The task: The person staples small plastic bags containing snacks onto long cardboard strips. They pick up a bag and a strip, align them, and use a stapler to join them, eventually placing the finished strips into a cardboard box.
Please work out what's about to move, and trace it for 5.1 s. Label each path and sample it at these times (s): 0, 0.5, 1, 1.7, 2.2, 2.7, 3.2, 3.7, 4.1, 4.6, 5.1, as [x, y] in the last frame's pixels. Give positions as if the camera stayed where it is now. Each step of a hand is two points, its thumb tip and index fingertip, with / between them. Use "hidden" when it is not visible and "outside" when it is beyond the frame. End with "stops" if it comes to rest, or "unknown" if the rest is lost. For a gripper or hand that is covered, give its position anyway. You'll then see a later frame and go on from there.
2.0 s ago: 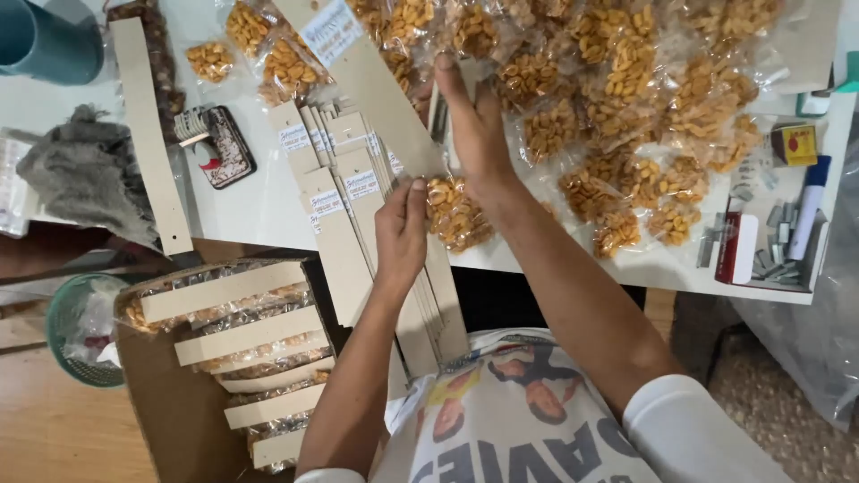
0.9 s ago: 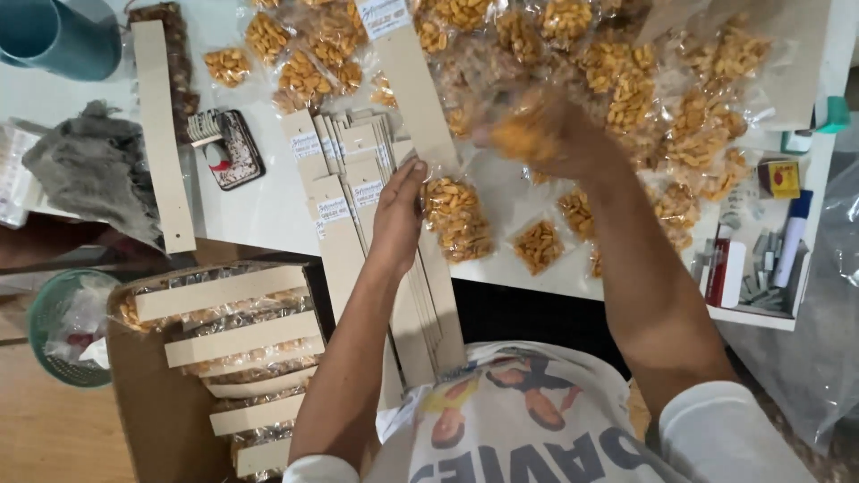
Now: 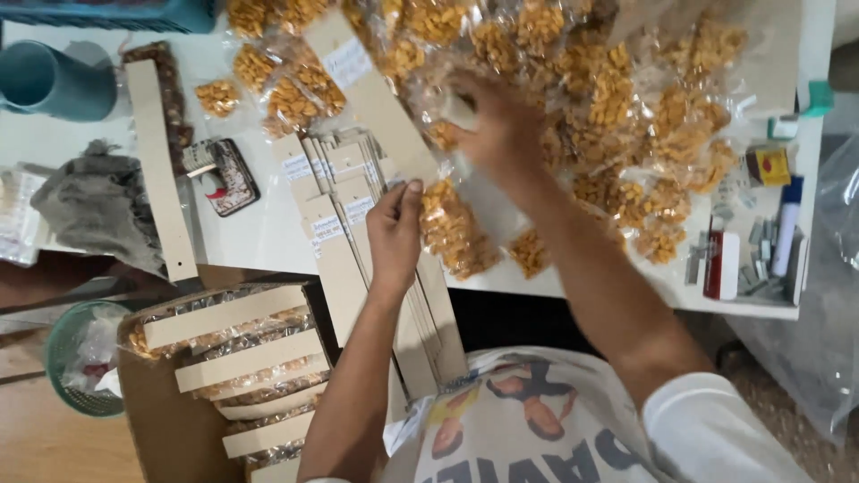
beige stapler: [460, 107] [461, 134] [443, 100] [514, 104] [449, 92] [480, 148] [508, 238] [459, 207] [458, 184] [464, 133] [428, 85]
labeled cardboard strip: [400, 141] [399, 138] [406, 144] [401, 156] [411, 157] [401, 167] [362, 181] [372, 163] [383, 186] [402, 174] [406, 178]
small snack bag: hidden [431, 153] [438, 203] [429, 206] hidden hidden hidden hidden hidden hidden hidden
small snack bag: hidden hidden hidden [469, 163] [435, 195] [429, 217] [372, 182] [393, 185] [400, 201] [414, 200] hidden
small snack bag: hidden hidden hidden hidden hidden hidden hidden hidden hidden [475, 168] [419, 200]
left hand: [415, 184]/[418, 215] [387, 168]/[402, 162] [410, 182]/[416, 216] [399, 182]/[391, 169] [408, 174]/[433, 188] [391, 182]/[389, 175] [338, 168]/[333, 171] [358, 173]/[351, 166] [362, 195]/[365, 182] [386, 179]/[389, 170] [386, 178]/[405, 204]
right hand: [452, 120]/[448, 79] [458, 151]/[464, 149] [418, 90]/[410, 125] [467, 129]/[476, 137] [405, 107]/[416, 120] [437, 168]/[448, 171] [494, 268]/[476, 243] [435, 220]/[426, 218] [477, 180]/[480, 178] [452, 183]/[441, 160] [399, 84]/[405, 122]

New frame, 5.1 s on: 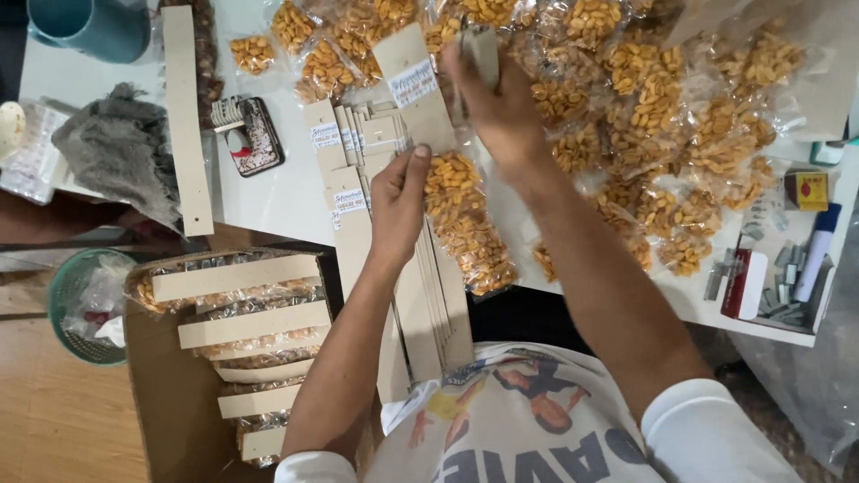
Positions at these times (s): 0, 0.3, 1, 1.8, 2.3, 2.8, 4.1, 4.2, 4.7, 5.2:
beige stapler: [481, 56] [454, 99] [451, 106] [472, 107] [579, 135] [683, 187] [604, 217] [567, 231] [525, 193] [494, 192]
labeled cardboard strip: [440, 154] [449, 174] [430, 165] [444, 179] [114, 412] [284, 368] [277, 380] stops
labeled cardboard strip: hidden hidden hidden hidden hidden hidden [363, 270] [365, 269] [311, 176] [412, 86]
small snack bag: hidden hidden [424, 162] [457, 202] [150, 417] hidden hidden hidden hidden hidden
small snack bag: hidden hidden hidden hidden hidden hidden [505, 192] [505, 192] [482, 209] [457, 229]
left hand: [422, 151]/[436, 182] [431, 175]/[439, 160] [371, 141]/[421, 136] [438, 184]/[433, 218] [68, 455]/[103, 482] [353, 379]/[329, 349] [402, 362]/[352, 335] [401, 359]/[355, 334] [365, 299]/[359, 290] [451, 208]/[457, 184]
right hand: [452, 51]/[449, 95] [443, 74]/[437, 107] [429, 123]/[446, 128] [464, 159]/[474, 67] [549, 118]/[553, 115] [664, 224]/[656, 181] [573, 211]/[578, 209] [546, 224]/[554, 213] [521, 184]/[535, 178] [474, 180]/[473, 174]

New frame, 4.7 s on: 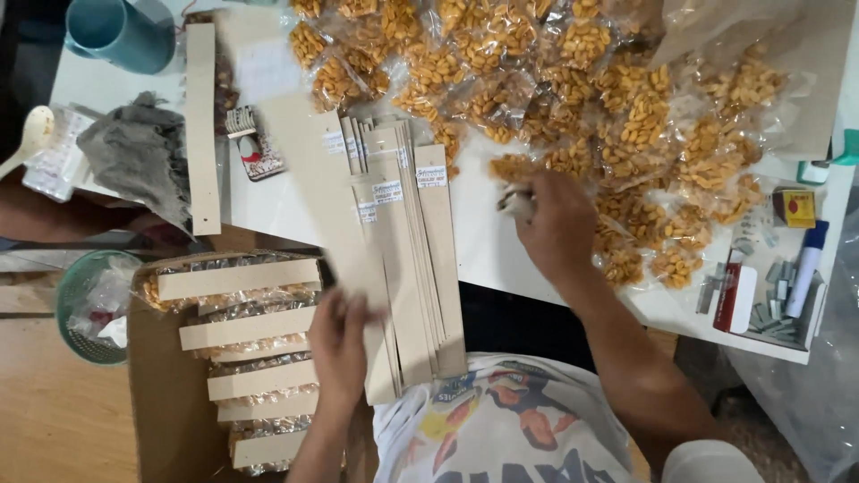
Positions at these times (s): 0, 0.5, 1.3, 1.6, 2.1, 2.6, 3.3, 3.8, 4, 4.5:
beige stapler: [518, 204] [485, 198] [441, 154] [464, 172] [465, 163] [461, 133] [493, 210] [467, 170] [470, 157] [474, 137]
labeled cardboard strip: [315, 181] [412, 98] [399, 88] [403, 103] [393, 93] [415, 95] [333, 106] [415, 99] [402, 101] [448, 99]
small snack bag: [477, 218] [451, 235] [424, 210] [425, 228] hidden hidden hidden hidden hidden hidden
small snack bag: hidden hidden [518, 169] [483, 187] [433, 212] [446, 207] [413, 210] hidden hidden hidden
small snack bag: hidden hidden hidden hidden hidden hidden [521, 245] [454, 220] [455, 221] [466, 215]
left hand: [360, 299]/[356, 291] [444, 211]/[450, 189] [418, 206]/[396, 184] [414, 215]/[417, 205] [383, 168]/[426, 176] [434, 194]/[449, 191] [387, 191]/[394, 178] [424, 186]/[442, 188] [438, 184]/[455, 195] [460, 206]/[471, 206]
right hand: [515, 196]/[528, 189] [466, 186]/[465, 180] [460, 92]/[432, 79] [464, 190]/[472, 148] [441, 177]/[452, 173] [469, 88]/[419, 104] [514, 230]/[505, 203] [447, 190]/[454, 165] [444, 174]/[455, 153] [474, 98]/[442, 124]

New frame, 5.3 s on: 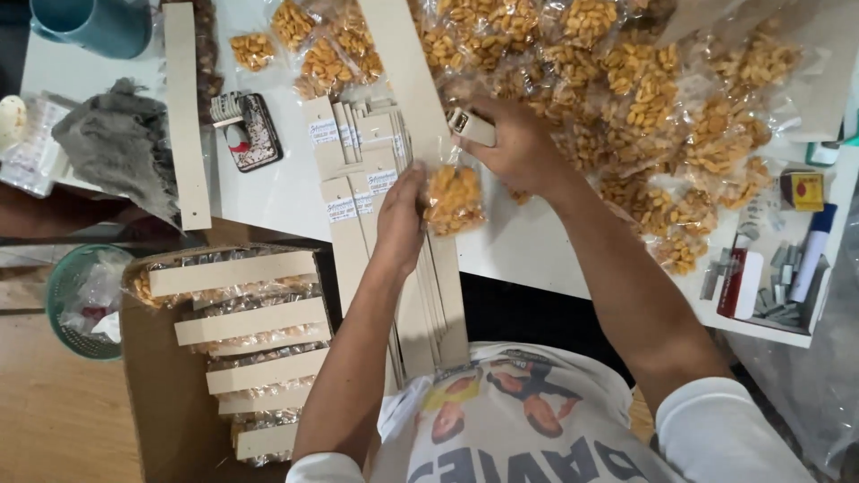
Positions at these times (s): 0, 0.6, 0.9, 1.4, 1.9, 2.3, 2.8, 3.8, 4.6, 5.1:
beige stapler: [471, 126] [463, 114] [479, 123] [467, 147] [465, 101] [467, 90] [495, 111] [482, 129] [540, 102] [457, 106]
labeled cardboard strip: [409, 81] [430, 86] [376, 112] [414, 99] [414, 103] [402, 99] [406, 107] [394, 134] [401, 127] [411, 127]
small snack bag: [454, 192] [460, 211] [441, 210] hidden hidden hidden hidden hidden hidden hidden
small snack bag: hidden hidden hidden hidden hidden hidden [489, 149] [433, 197] [435, 190] hidden
left hand: [419, 167]/[425, 161] [449, 192]/[459, 177] [410, 185]/[418, 181] [421, 162]/[426, 162] [430, 174]/[420, 215] [426, 176]/[427, 209] [410, 160]/[412, 153] [403, 175]/[391, 163] [401, 162]/[401, 155] [415, 159]/[427, 186]
right hand: [449, 141]/[460, 122] [461, 76]/[423, 88] [487, 138]/[490, 105] [444, 175]/[451, 141] [450, 82]/[428, 105] [441, 89]/[441, 111] [505, 167]/[497, 119] [505, 130]/[488, 105] [477, 117]/[491, 120] [428, 116]/[438, 126]

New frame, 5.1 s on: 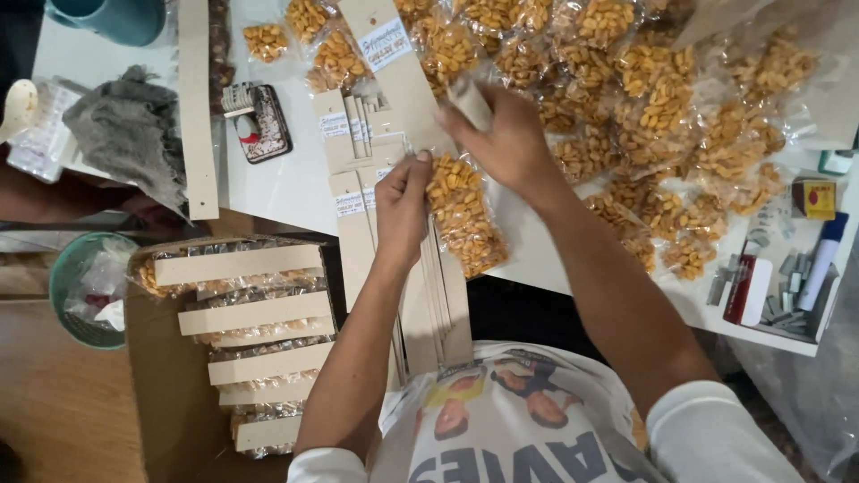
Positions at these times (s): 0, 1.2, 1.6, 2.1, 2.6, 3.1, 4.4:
beige stapler: [470, 103] [568, 110] [524, 248] [590, 284] [600, 249] [589, 247] [544, 225]
left hand: [426, 156]/[437, 183] [418, 160]/[400, 132] [517, 197]/[510, 190] [606, 273]/[614, 260] [613, 230]/[625, 225] [602, 225]/[610, 229] [558, 203]/[564, 189]
right hand: [441, 112]/[450, 123] [536, 111]/[539, 111] [535, 255]/[537, 199] [711, 250]/[720, 237] [776, 280]/[782, 271] [809, 268]/[819, 263] [654, 233]/[645, 179]

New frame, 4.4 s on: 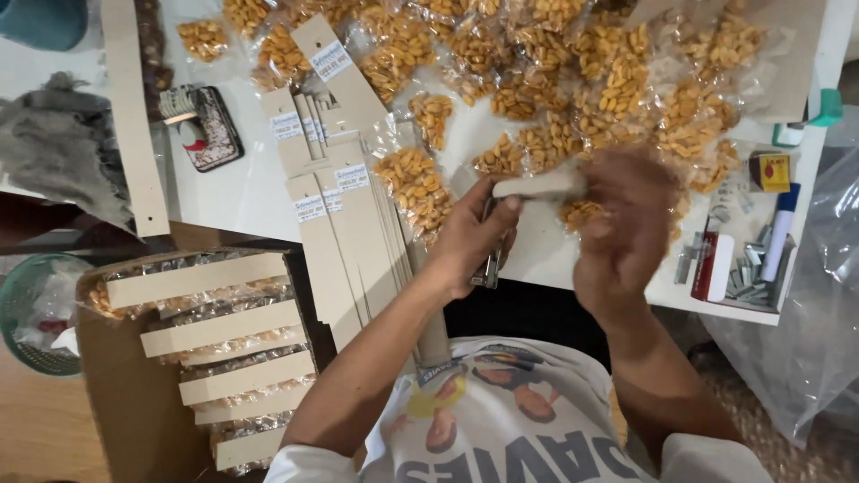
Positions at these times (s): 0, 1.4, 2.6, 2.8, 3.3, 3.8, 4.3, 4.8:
beige stapler: [507, 221] [504, 57] [508, 81] [516, 221] [517, 220] [487, 185] [457, 123] [438, 114]
labeled cardboard strip: [376, 137] [383, 120] [417, 120] [373, 116] [374, 130] [379, 129] [358, 140] [364, 144]
small snack bag: hidden hidden [441, 174] [391, 137] [387, 140] [396, 147] [379, 162] [385, 164]
left hand: [519, 199]/[525, 184] [377, 145]/[371, 133] [405, 151]/[424, 161] [346, 120]/[360, 129] [350, 126]/[363, 137] [359, 134]/[373, 138] [341, 152]/[354, 154] [346, 151]/[354, 146]
right hand: [610, 229]/[600, 172] [517, 57]/[518, 35] [456, 93]/[472, 108] [497, 181]/[480, 208] [485, 242]/[479, 221] [455, 213]/[464, 200] [467, 138]/[450, 111] [453, 100]/[444, 93]

